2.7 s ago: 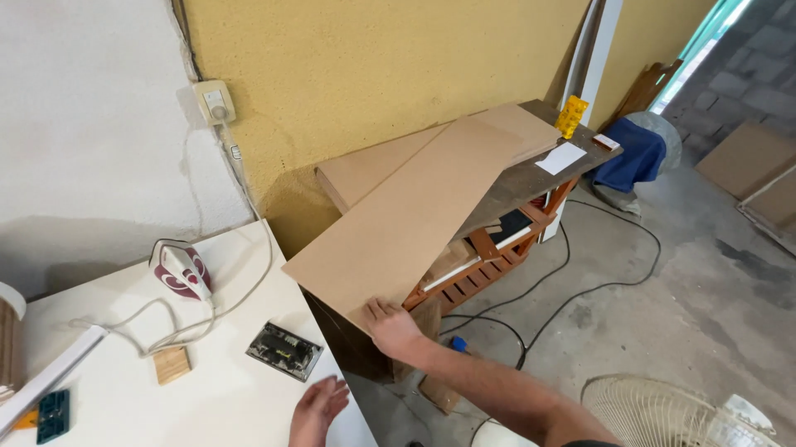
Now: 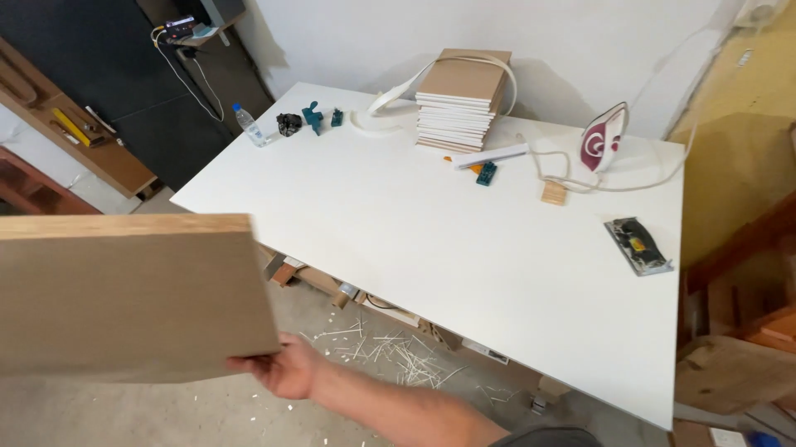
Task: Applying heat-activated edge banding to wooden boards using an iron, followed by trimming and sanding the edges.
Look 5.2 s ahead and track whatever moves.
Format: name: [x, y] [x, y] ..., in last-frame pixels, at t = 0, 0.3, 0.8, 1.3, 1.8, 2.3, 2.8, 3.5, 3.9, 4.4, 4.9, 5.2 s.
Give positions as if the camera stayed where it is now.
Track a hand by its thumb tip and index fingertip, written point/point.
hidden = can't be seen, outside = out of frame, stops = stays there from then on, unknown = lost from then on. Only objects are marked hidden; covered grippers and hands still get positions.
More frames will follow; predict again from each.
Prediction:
long brown fiberboard panel: [124, 298] [289, 250] [348, 268] [360, 293] [364, 293] [368, 294] [360, 297] stops
white edge banding strip: [373, 132] [373, 132] [373, 132] [373, 132] [373, 132] [373, 132] [373, 132] [373, 132] [370, 132] [319, 208] [320, 172] [344, 222]
white edge banding strip: [373, 134] [373, 134] [373, 134] [373, 134] [373, 134] [373, 134] [373, 134] [373, 134] [369, 133] [318, 208] [313, 201] [313, 201]
left hand: outside [200, 242]/[206, 235] [284, 250]/[286, 241] [309, 270]/[307, 269] [320, 269]/[315, 268] [321, 274]/[318, 268] [306, 247]/[311, 245] [369, 139]/[374, 136] [372, 138]/[375, 137] [319, 212]/[322, 215] [317, 176]/[319, 174] [331, 221]/[340, 218]
right hand: [259, 340]/[237, 341] [400, 276]/[388, 308] [383, 259]/[388, 254] [372, 287]/[379, 290] [376, 293]/[386, 293] [381, 297]/[394, 289] [413, 250]/[423, 258] [417, 238]/[420, 249] [421, 245]/[424, 256] [424, 245]/[430, 258] [417, 241]/[419, 247] [373, 234]/[382, 208]

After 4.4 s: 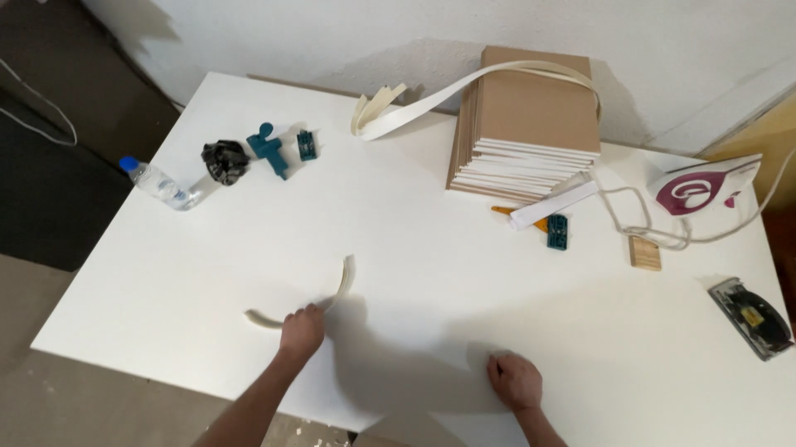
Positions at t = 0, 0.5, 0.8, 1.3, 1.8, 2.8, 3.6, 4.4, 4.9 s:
long brown fiberboard panel: [386, 442] [386, 442] [386, 442] [386, 442] outside outside outside outside outside
white edge banding strip: [311, 313] [331, 294] outside outside outside outside outside outside outside
left hand: [314, 319]/[316, 321] [327, 304]/[326, 296] outside outside outside outside outside outside outside
right hand: [492, 359]/[503, 374] [496, 369]/[495, 372] outside/[524, 422] outside outside outside outside outside outside

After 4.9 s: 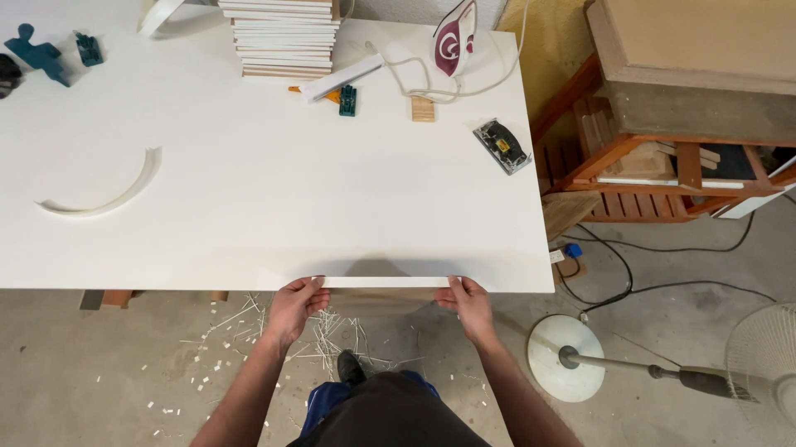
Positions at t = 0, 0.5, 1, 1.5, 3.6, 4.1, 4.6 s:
white edge banding strip: [386, 282] [384, 282] [385, 281] [396, 282] hidden hidden [431, 281]
white and purple clothes iron: [454, 40] [454, 40] [454, 40] [454, 40] [452, 30] outside outside
left hand: [323, 281]/[323, 283] [322, 281]/[321, 279] [322, 281]/[321, 279] [332, 285]/[342, 280] unknown
right hand: [451, 277]/[445, 284] [453, 276]/[452, 279] [452, 278]/[452, 277] [450, 278]/[450, 281] [441, 57]/[452, 54] outside outside

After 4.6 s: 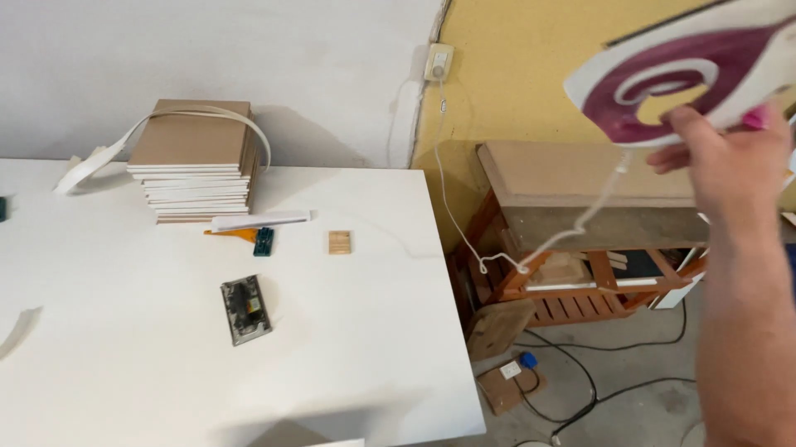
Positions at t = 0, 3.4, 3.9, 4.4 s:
white edge banding strip: [336, 443] hidden hidden outside
white and purple clothes iron: [678, 77] [429, 351] stops
folded white paper strip: [261, 220] [261, 220] [254, 215] [186, 316]
left hand: [310, 437]/[318, 423] [249, 241]/[252, 230] [214, 237]/[215, 236] [120, 344]/[128, 340]

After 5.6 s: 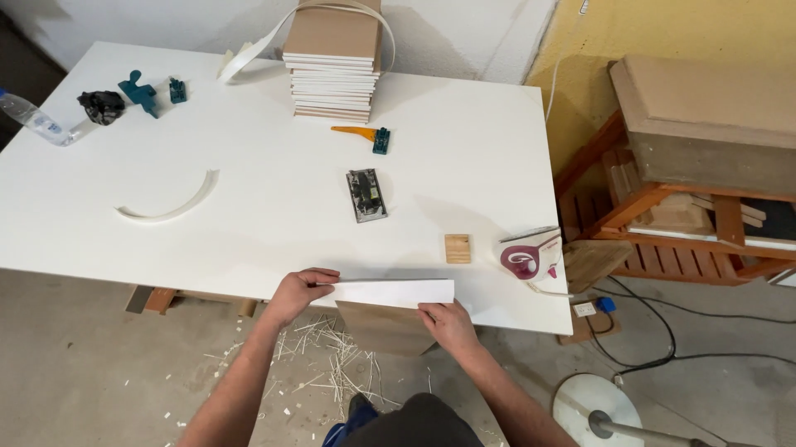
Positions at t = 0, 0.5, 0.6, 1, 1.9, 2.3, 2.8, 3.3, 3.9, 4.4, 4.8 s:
folded white paper strip: [388, 292] [400, 298] [398, 299] [396, 301] [397, 304] [386, 303] [385, 302] [391, 303] [415, 306] stops
left hand: [333, 292]/[337, 281] [344, 295]/[348, 288] [344, 298]/[349, 291] [344, 305]/[348, 298] [341, 304]/[350, 296] [346, 305]/[352, 296] [346, 307]/[350, 303] [373, 314]/[375, 303] [408, 312]/[413, 310] [425, 313]/[430, 311] [418, 313]/[427, 312]
right hand: [423, 312]/[419, 308] [424, 313]/[424, 311] [424, 313]/[426, 310] [424, 315]/[426, 314] [438, 344]/[453, 357] [424, 311]/[424, 310] [425, 313]/[426, 313] [424, 312]/[425, 313] [452, 305]/[467, 303] [468, 309]/[473, 302] [455, 315]/[458, 314]

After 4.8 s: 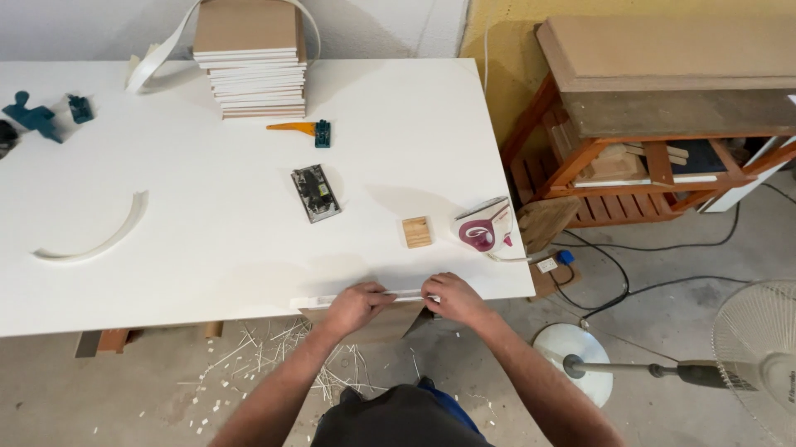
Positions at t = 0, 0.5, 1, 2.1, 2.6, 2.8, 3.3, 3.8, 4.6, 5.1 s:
white and purple clothes iron: [484, 227] [484, 227] [484, 227] [491, 213] [463, 289] [456, 288] [444, 287] [435, 285] [417, 278] [400, 284]
folded white paper strip: [379, 296] [372, 297] [373, 298] [375, 296] [366, 294] [367, 294] [368, 292] [362, 295] [356, 295] [345, 297]
left hand: [387, 303]/[396, 301] [317, 307]/[329, 306] [326, 310]/[330, 305] [394, 302]/[397, 298] [394, 299]/[395, 296] [393, 300]/[389, 295] [382, 300]/[380, 298] [340, 301]/[339, 301] [341, 302]/[340, 299] [334, 304]/[334, 299]
right hand: [423, 298]/[426, 297] [425, 299]/[429, 298] [426, 300]/[428, 297] [498, 230]/[505, 228] [449, 283]/[475, 280] [445, 281]/[467, 276] [433, 280]/[455, 271] [422, 285]/[441, 269] [417, 287]/[424, 268] [399, 289]/[403, 269]

